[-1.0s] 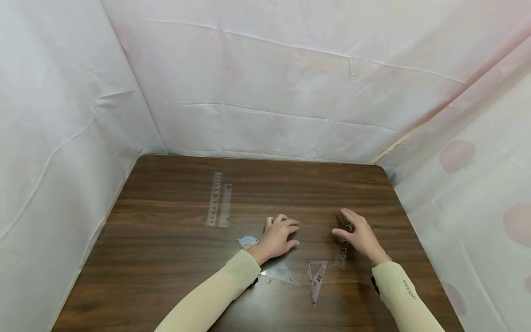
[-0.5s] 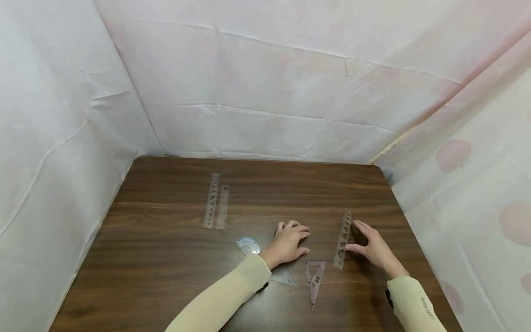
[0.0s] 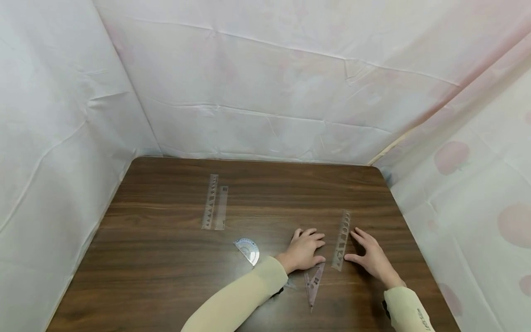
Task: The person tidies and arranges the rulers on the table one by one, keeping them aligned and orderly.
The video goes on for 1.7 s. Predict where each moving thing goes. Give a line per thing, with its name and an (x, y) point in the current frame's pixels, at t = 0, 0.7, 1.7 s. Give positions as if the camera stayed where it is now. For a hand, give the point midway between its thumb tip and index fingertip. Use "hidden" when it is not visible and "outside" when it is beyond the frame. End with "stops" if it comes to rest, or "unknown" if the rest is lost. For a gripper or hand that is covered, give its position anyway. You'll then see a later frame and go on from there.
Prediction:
right hand: (348, 246) (343, 245) (341, 237)

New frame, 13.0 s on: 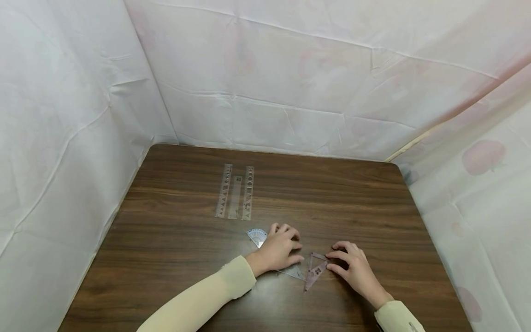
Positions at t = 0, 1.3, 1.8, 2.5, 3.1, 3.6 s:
pink triangle ruler: (316, 268) (318, 259) (318, 249) (305, 224) (294, 213) (285, 209)
left hand: (302, 256) (318, 264) (316, 253) (299, 225) (287, 213) (277, 207)
right hand: (327, 265) (331, 260) (331, 252) (313, 229) (300, 218) (292, 213)

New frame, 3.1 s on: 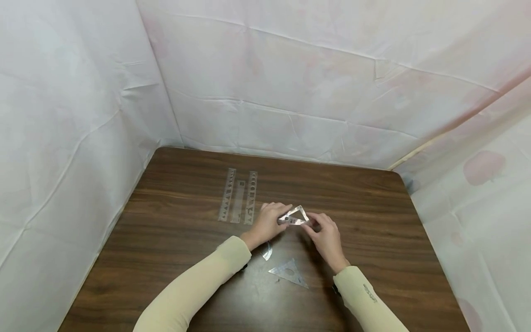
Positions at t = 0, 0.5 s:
left hand: (290, 217) (280, 211)

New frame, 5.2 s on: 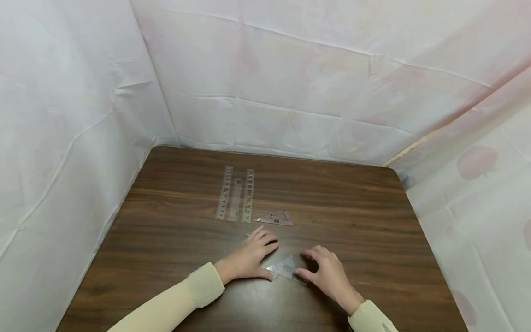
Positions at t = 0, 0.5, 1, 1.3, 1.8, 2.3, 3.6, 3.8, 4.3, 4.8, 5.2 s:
clear triangle ruler: (286, 267) (287, 268) (289, 270) (289, 270) (290, 270) (298, 253) (316, 218) (315, 218) stops
left hand: (276, 264) (279, 272) (282, 275) (283, 275) (284, 273) (292, 256) (312, 220) (311, 220) (307, 222) stops
right hand: (298, 265) (297, 277) (297, 277) (296, 277) (298, 276) (307, 259) (325, 223) (323, 222) (321, 223) stops

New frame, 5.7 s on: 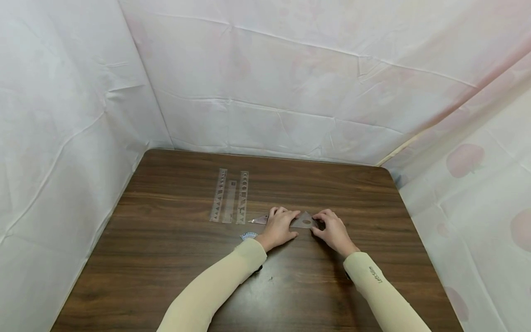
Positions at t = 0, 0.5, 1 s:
left hand: (299, 224) (298, 223) (288, 215)
right hand: (312, 225) (312, 222) (304, 217)

